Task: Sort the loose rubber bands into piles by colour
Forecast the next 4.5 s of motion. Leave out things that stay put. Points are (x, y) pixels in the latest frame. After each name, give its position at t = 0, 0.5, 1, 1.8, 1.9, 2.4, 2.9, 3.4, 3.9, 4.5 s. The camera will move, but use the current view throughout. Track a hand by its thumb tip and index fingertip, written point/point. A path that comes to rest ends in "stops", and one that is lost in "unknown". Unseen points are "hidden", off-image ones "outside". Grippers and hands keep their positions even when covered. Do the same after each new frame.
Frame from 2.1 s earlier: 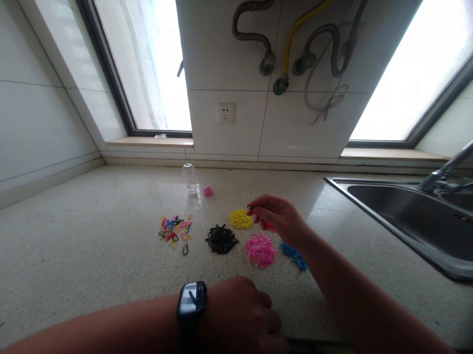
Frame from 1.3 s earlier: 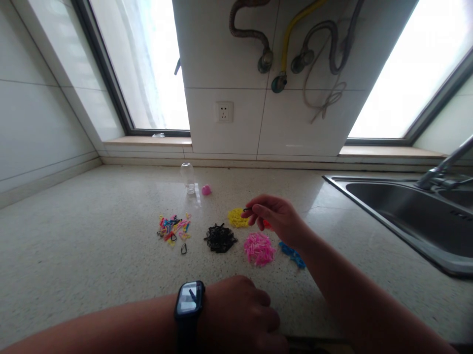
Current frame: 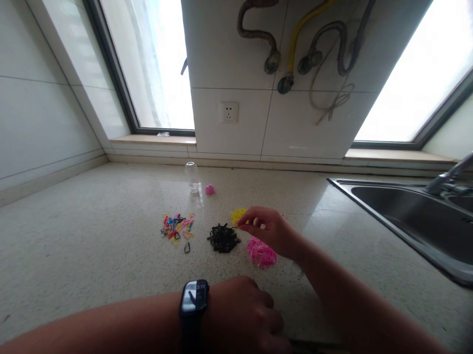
pink rubber band: hidden hidden hidden hidden hidden hidden (191, 216) (213, 216) (252, 232) (263, 236)
left hand: (277, 350)/(274, 341) (275, 349)/(273, 342) (277, 350)/(275, 345) (228, 235)/(223, 234) (208, 216)/(207, 220) (185, 218)/(192, 217) (185, 215)/(187, 217) (212, 215)/(212, 215) (247, 233)/(245, 236) (258, 229)/(260, 248)
right hand: (241, 227)/(238, 225) (234, 244)/(224, 236) (277, 198)/(273, 203) (280, 192)/(290, 204) (279, 192)/(290, 205) (278, 194)/(289, 205) stops

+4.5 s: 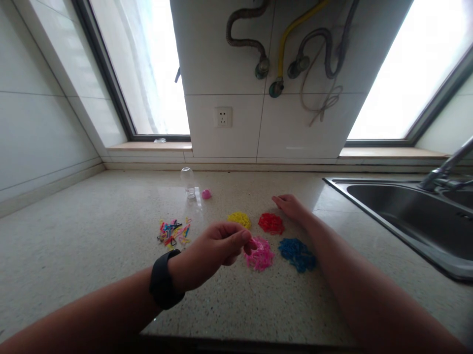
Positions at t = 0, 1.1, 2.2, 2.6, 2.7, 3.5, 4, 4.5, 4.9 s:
left hand: (249, 232)/(252, 252) (257, 246)/(254, 244) (252, 266)/(244, 266) (256, 280)/(250, 269) (263, 298)/(254, 284) outside outside outside outside
right hand: (271, 197)/(281, 208) (271, 198)/(280, 208) (271, 199)/(278, 210) (271, 199)/(278, 210) (271, 199)/(278, 210) (270, 198)/(276, 209) (256, 204)/(254, 204) (190, 227)/(184, 226) (173, 232)/(171, 230)

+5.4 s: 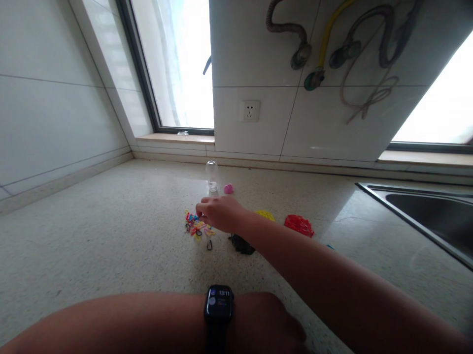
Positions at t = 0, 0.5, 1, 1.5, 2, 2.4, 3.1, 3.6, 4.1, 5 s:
blue rubber band: (200, 217) (209, 211) (215, 210) (205, 212) (247, 203) (317, 205) (339, 203) (346, 200) (348, 202) (338, 273)
right hand: (201, 217)/(202, 217) (213, 208)/(215, 209) (222, 209)/(222, 208) (209, 208)/(213, 211) (253, 202)/(252, 202) (324, 206)/(321, 207) (353, 205)/(348, 209) (356, 203)/(352, 207) (362, 204)/(359, 208) (344, 275)/(343, 275)

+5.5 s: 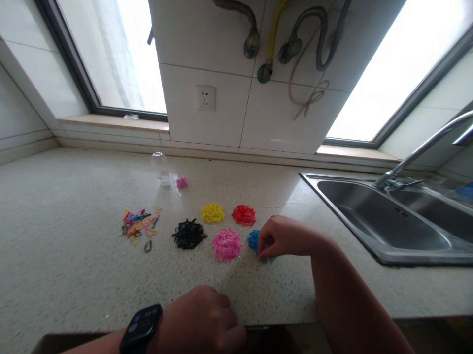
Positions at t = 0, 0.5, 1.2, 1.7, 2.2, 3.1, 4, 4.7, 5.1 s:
left hand: (240, 343)/(230, 343) (236, 347)/(227, 346) (238, 343)/(225, 344) (204, 272)/(212, 272) (157, 216)/(160, 215) (148, 221)/(151, 221) (151, 215)/(152, 215) (151, 208)/(150, 211) (153, 208)/(152, 210)
right hand: (261, 258)/(260, 256) (266, 194)/(266, 202) (262, 195)/(261, 201) stops

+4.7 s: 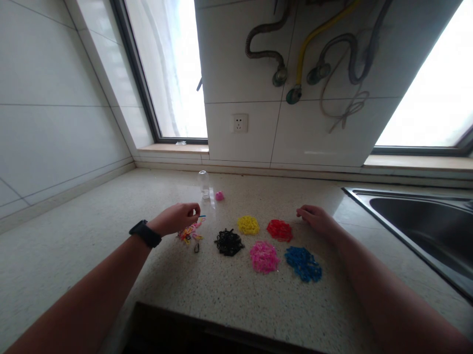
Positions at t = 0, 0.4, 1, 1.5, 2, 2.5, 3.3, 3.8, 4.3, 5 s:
blue rubber band: (202, 216) (204, 218) (249, 227) (287, 209) (293, 222) (296, 234) (295, 238) (290, 233) (291, 233) (297, 230)
left hand: (199, 217)/(197, 219) (200, 217)/(198, 219) (244, 228)/(243, 229) (282, 212)/(277, 215) (288, 222)/(284, 225) (290, 228)/(288, 232) (291, 228)/(287, 236) (286, 222)/(279, 230) (288, 223)/(282, 233) (290, 226)/(291, 229)

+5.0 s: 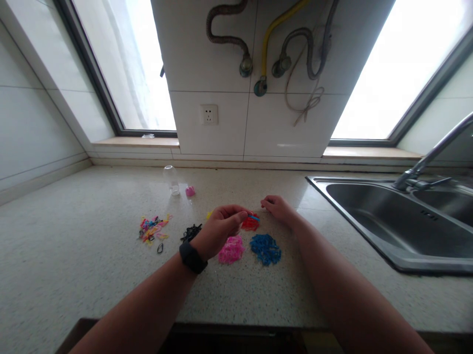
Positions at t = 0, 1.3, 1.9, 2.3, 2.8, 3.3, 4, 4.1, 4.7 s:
blue rubber band: (254, 218) (242, 218) (252, 235) (260, 238) (268, 236) (276, 249) hidden hidden hidden
left hand: (247, 215)/(250, 217) (242, 210)/(237, 218) (253, 223)/(252, 220) (258, 238)/(255, 225) (267, 237)/(261, 233) (275, 251)/(278, 248) (268, 250)/(267, 248) (274, 257)/(272, 256) (255, 331)/(253, 322)

